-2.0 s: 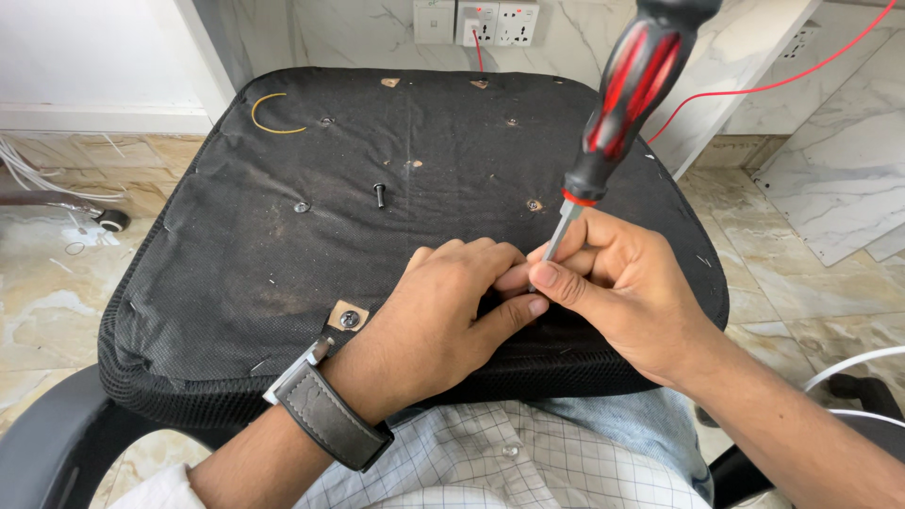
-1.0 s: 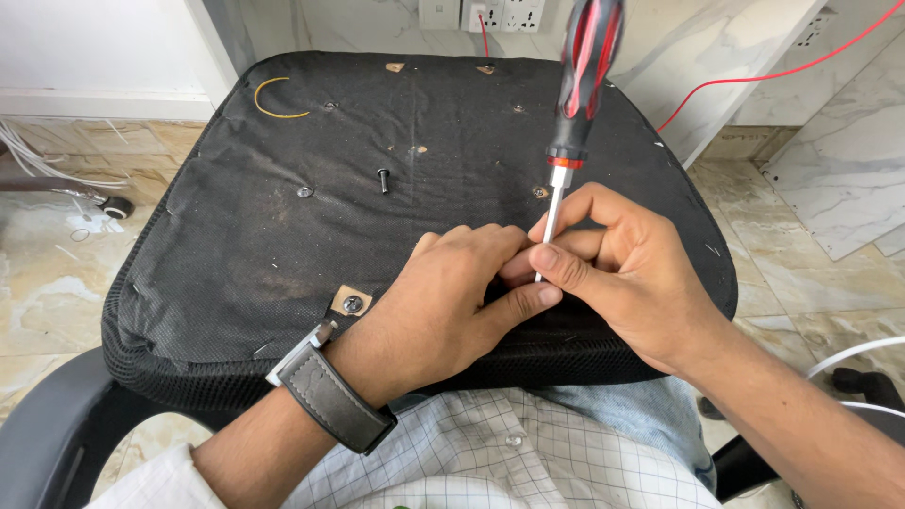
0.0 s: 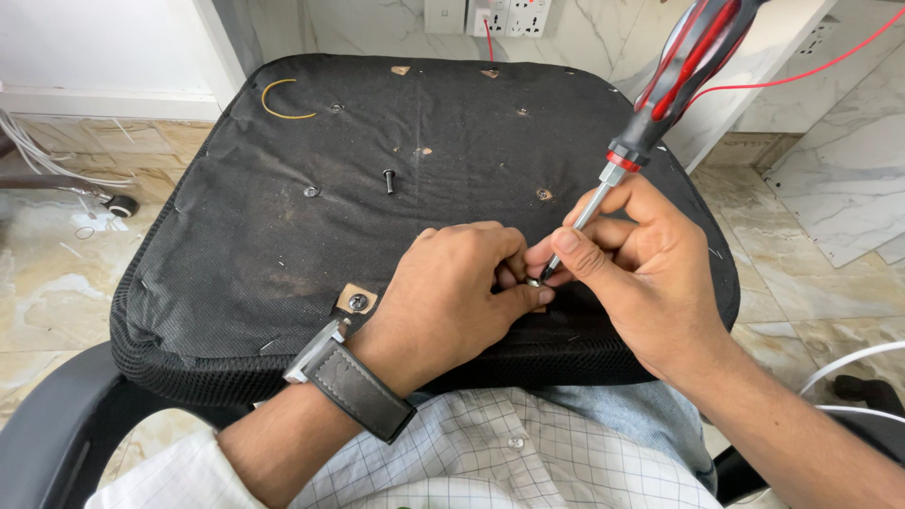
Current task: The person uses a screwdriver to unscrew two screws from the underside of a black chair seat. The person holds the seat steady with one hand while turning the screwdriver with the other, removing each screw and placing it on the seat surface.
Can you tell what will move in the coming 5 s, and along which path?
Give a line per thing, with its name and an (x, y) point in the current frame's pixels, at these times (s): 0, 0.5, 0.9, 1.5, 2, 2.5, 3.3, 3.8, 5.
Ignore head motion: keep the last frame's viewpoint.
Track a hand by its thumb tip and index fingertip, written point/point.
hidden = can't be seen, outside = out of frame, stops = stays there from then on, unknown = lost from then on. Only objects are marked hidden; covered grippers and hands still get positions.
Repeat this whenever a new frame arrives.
red and black screwdriver: (645, 130) (648, 127) (653, 126) (658, 129) (649, 132) (603, 132) (582, 141) (602, 135) (584, 125)
right hand: (563, 231)/(571, 228) (565, 232)/(569, 230) (565, 235)/(569, 231) (564, 232)/(571, 231) (558, 240)/(559, 236) (551, 249)/(558, 245) (550, 253)/(547, 246) (548, 249)/(548, 240) (547, 232)/(538, 230)

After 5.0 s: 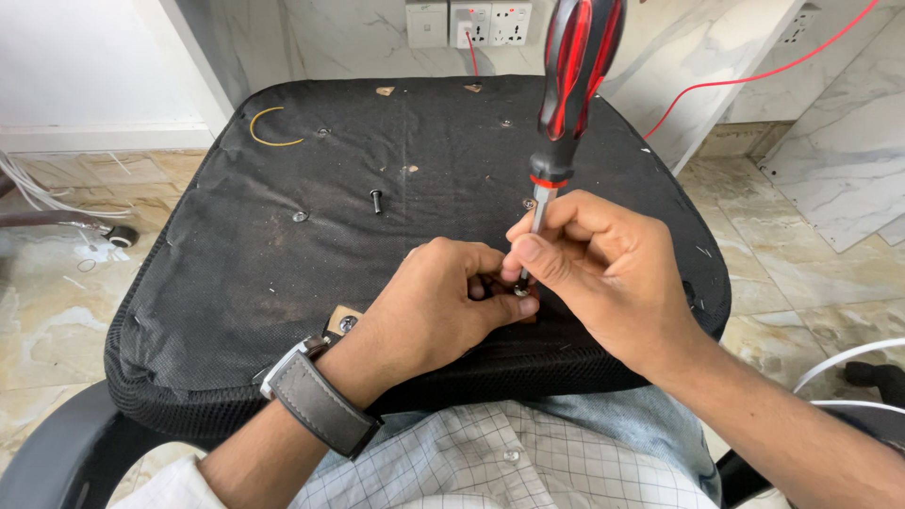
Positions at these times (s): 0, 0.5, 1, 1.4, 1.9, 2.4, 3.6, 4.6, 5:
red and black screwdriver: (559, 137) (540, 132) (549, 136) (552, 147) (560, 141) (555, 147) (592, 152) (596, 142) (579, 151)
right hand: (529, 244)/(522, 242) (531, 235)/(526, 239) (529, 243)/(532, 239) (530, 250)/(525, 253) (531, 248)/(529, 249) (536, 243)/(539, 246) (540, 251)/(531, 250) (539, 250)/(539, 233) (534, 254)/(549, 249)

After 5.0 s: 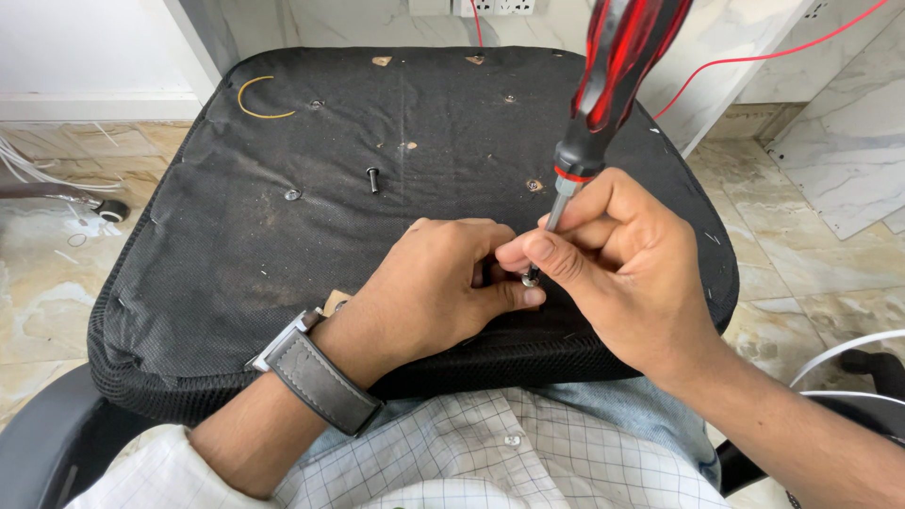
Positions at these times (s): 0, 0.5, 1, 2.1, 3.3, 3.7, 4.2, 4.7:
red and black screwdriver: (591, 127) (595, 121) (589, 118) (592, 119) (611, 118) (651, 123) (632, 113) (593, 108)
silver screw: (530, 281) (527, 281) (527, 282) (525, 283) (518, 284) (514, 279) (511, 279) (526, 279)
right hand: (539, 238)/(555, 233) (543, 235)/(546, 230) (542, 234)/(526, 231) (544, 229)/(544, 237) (547, 236)/(537, 230) (551, 227)/(551, 224) (540, 225)/(537, 227) (542, 225)/(551, 216)

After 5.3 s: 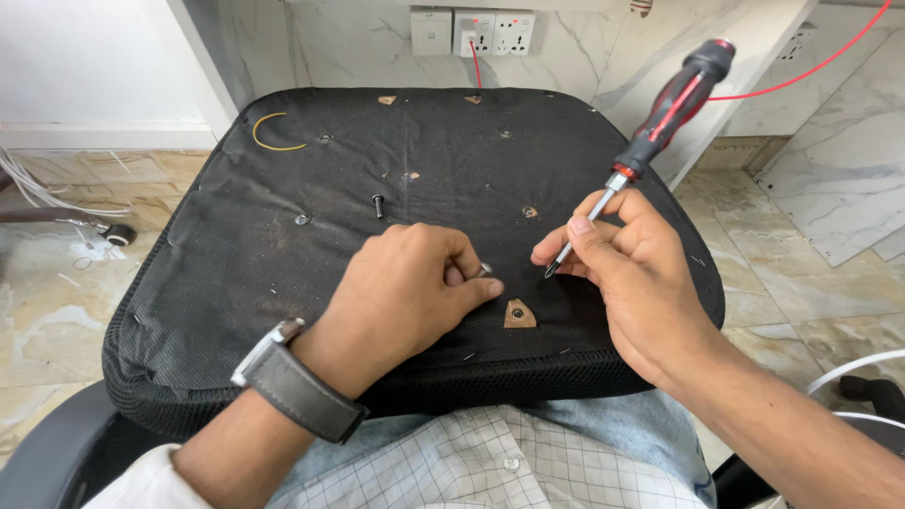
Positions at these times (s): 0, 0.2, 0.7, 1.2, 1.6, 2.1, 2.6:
red and black screwdriver: (643, 148) (637, 154) (622, 155) (567, 170) (591, 161) (602, 148) (688, 129)
silver screw: (482, 270) (462, 266) (403, 260) stops
black chair seat: (414, 239) (414, 239) (414, 239) (414, 239) (414, 239) (427, 241) (490, 227)
left hand: (493, 292)/(465, 287) (468, 290)/(462, 245) (368, 253)/(356, 236) (505, 324)/(494, 281) (311, 222)/(259, 172) (246, 223)/(211, 248) (337, 231)/(261, 211)
right hand: (576, 220)/(573, 223) (575, 222)/(567, 225) (560, 233)/(556, 232) (519, 260)/(528, 255) (532, 251)/(539, 245) (554, 240)/(560, 234) (628, 206)/(640, 202)

